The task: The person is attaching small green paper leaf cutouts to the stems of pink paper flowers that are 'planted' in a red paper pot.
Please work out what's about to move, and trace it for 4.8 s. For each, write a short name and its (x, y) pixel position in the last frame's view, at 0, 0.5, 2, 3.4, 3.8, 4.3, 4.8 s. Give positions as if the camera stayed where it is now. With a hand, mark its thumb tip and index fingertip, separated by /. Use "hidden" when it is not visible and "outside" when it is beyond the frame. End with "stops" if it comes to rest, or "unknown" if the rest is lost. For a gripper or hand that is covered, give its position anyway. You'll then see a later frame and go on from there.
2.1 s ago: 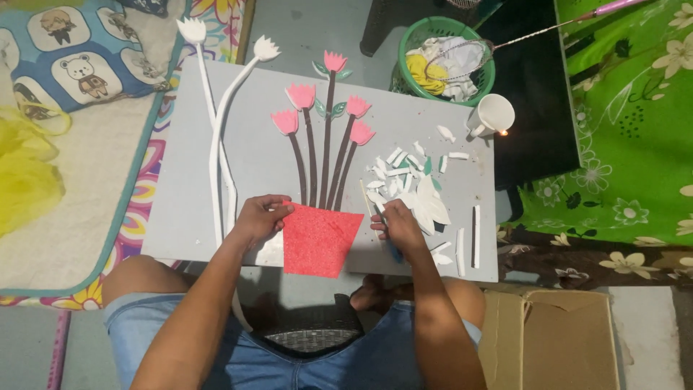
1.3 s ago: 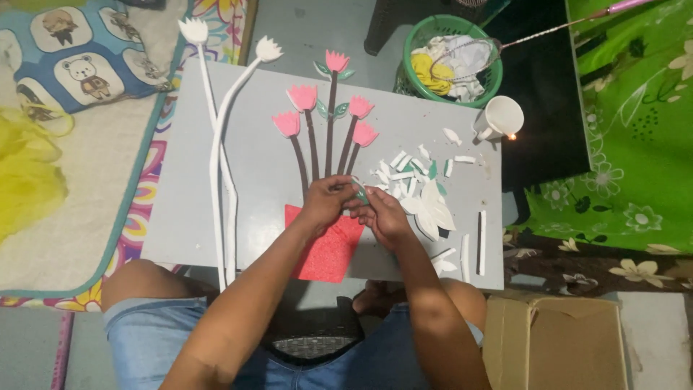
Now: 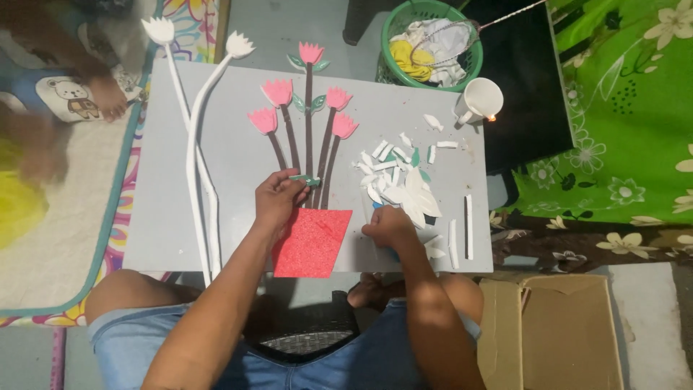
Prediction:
green leaf cutout: (304, 180) (312, 174) (321, 126) (340, 163) (342, 170) (352, 172) (355, 177)
blue utility knife: (378, 206) (378, 206) (393, 245) (374, 185) (372, 186) (377, 184) (369, 203)
thin wooden stick: (363, 211) (365, 226) (372, 202) stops
left hand: (304, 183)/(297, 172) (310, 177)/(299, 169) (312, 123)/(311, 115) (331, 164)/(336, 151) (334, 169)/(337, 158) (343, 179)/(349, 166) (348, 180)/(353, 176)
right hand: (368, 231)/(375, 233) (364, 238)/(372, 237) (387, 255)/(402, 255) (376, 205)/(368, 196) (373, 187)/(367, 172) (368, 196)/(379, 179) (367, 212)/(370, 198)

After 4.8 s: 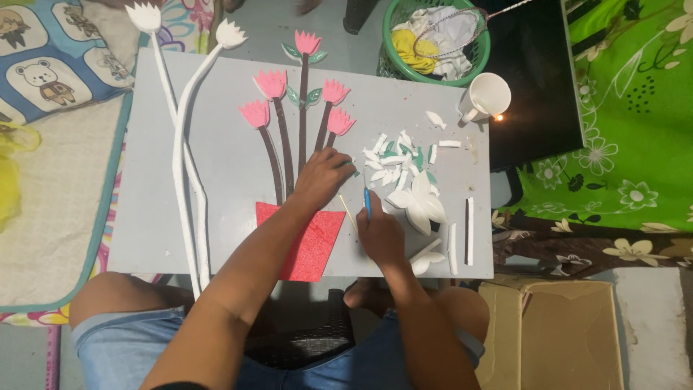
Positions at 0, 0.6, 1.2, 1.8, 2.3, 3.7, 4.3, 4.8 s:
green leaf cutout: (354, 171) (348, 166) (350, 165) (351, 166) (354, 165) (305, 188) (304, 183) (307, 183)
blue utility knife: (367, 200) (362, 197) (361, 194) (364, 192) (377, 199) (363, 230) stops
left hand: (346, 174)/(352, 171) (347, 175)/(352, 173) (347, 174)/(352, 170) (347, 175)/(352, 170) (351, 165)/(354, 160) (310, 196)/(309, 182) (308, 196)/(305, 175) (309, 194)/(305, 174)
right hand: (366, 209)/(370, 193) (363, 208)/(365, 195) (362, 208)/(365, 194) (362, 207)/(364, 194) (372, 212)/(374, 199) (490, 162)/(496, 161) (496, 163)/(496, 163) (496, 163)/(494, 163)

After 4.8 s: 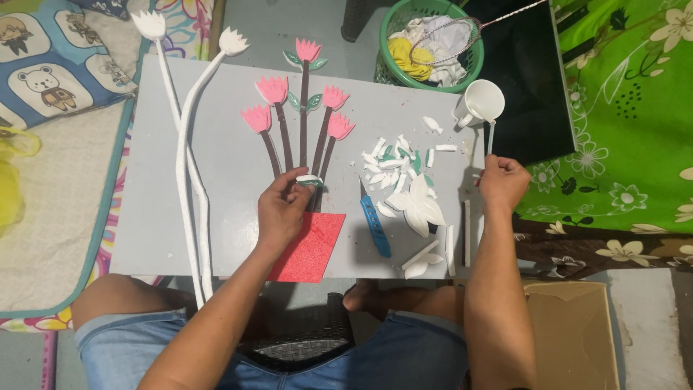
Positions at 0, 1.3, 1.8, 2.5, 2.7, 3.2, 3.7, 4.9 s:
green leaf cutout: (310, 181) (326, 177) (328, 180) (327, 185) (317, 177) (314, 123) (321, 124) (325, 129)
translucent glue stick: (491, 140) (351, 192) (353, 193) (351, 193) (360, 180) (346, 189) hidden hidden
left hand: (312, 192)/(308, 172) (326, 183)/(320, 165) (328, 184)/(323, 167) (326, 188)/(324, 171) (316, 180)/(308, 163) (308, 122)/(302, 108) (311, 122)/(310, 110) (317, 130)/(316, 126)
right hand: (491, 163)/(489, 163) (363, 199)/(360, 194) (361, 200)/(362, 189) (364, 195)/(366, 187) (365, 196)/(368, 189) (347, 195)/(352, 192) (351, 188)/(356, 182) (348, 133)/(334, 125)

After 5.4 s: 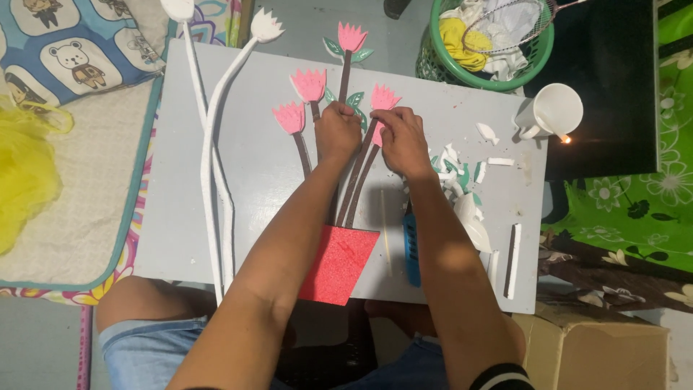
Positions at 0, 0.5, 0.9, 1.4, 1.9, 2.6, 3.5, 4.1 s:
left hand: (354, 119)/(352, 118) (355, 119)/(353, 117) (357, 121)/(356, 119) (357, 121)/(357, 104) (357, 122)/(354, 104) (353, 131)/(364, 113) stops

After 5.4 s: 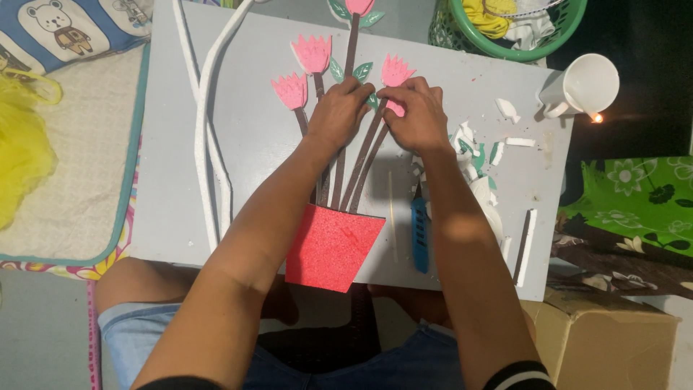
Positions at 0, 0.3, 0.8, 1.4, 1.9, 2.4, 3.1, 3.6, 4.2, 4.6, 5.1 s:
green leaf cutout: (374, 102) (373, 102) (372, 101) (373, 101) (368, 98) (370, 95) (361, 92) stops
left hand: (364, 105)/(371, 88) (364, 104)/(372, 87) (364, 104)/(372, 89) (364, 108)/(372, 90) (356, 105)/(366, 88) (356, 102)/(366, 89) (358, 167)/(357, 157) (359, 163)/(365, 150) stops
right hand: (388, 111)/(379, 97) (387, 113)/(379, 97) (386, 113)/(378, 97) (385, 110)/(381, 96) (391, 109)/(381, 90) (396, 103)/(387, 81) (434, 222)/(444, 202) (456, 212)/(460, 192) (476, 172)/(474, 156) (511, 162)/(506, 149) (437, 145)/(453, 130)

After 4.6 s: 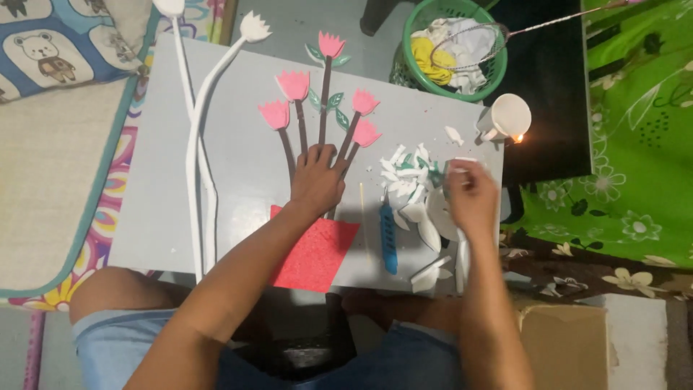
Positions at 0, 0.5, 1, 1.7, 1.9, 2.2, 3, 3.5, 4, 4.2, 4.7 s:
green leaf cutout: hidden (408, 160) (403, 179) (385, 185) (378, 183) (368, 191) (368, 189) (338, 166) (337, 166) (345, 173) (351, 177)
left hand: (338, 179)/(342, 167) (336, 180)/(344, 168) (334, 179)/(339, 167) (330, 178)/(340, 164) (331, 178)/(340, 162) (333, 177)/(342, 161) (360, 188)/(360, 172) (339, 174)/(334, 162) (342, 178)/(335, 166) (347, 184)/(343, 173) (348, 188)/(345, 178)
right hand: (456, 173)/(451, 164) (399, 165)/(411, 154) (413, 192)/(413, 176) (394, 197)/(393, 182) (387, 193)/(387, 178) (381, 191)/(380, 182) (371, 190)/(383, 176) (359, 214)/(367, 201) (357, 216)/(362, 208) (374, 209)/(377, 213) (375, 224)/(393, 239)

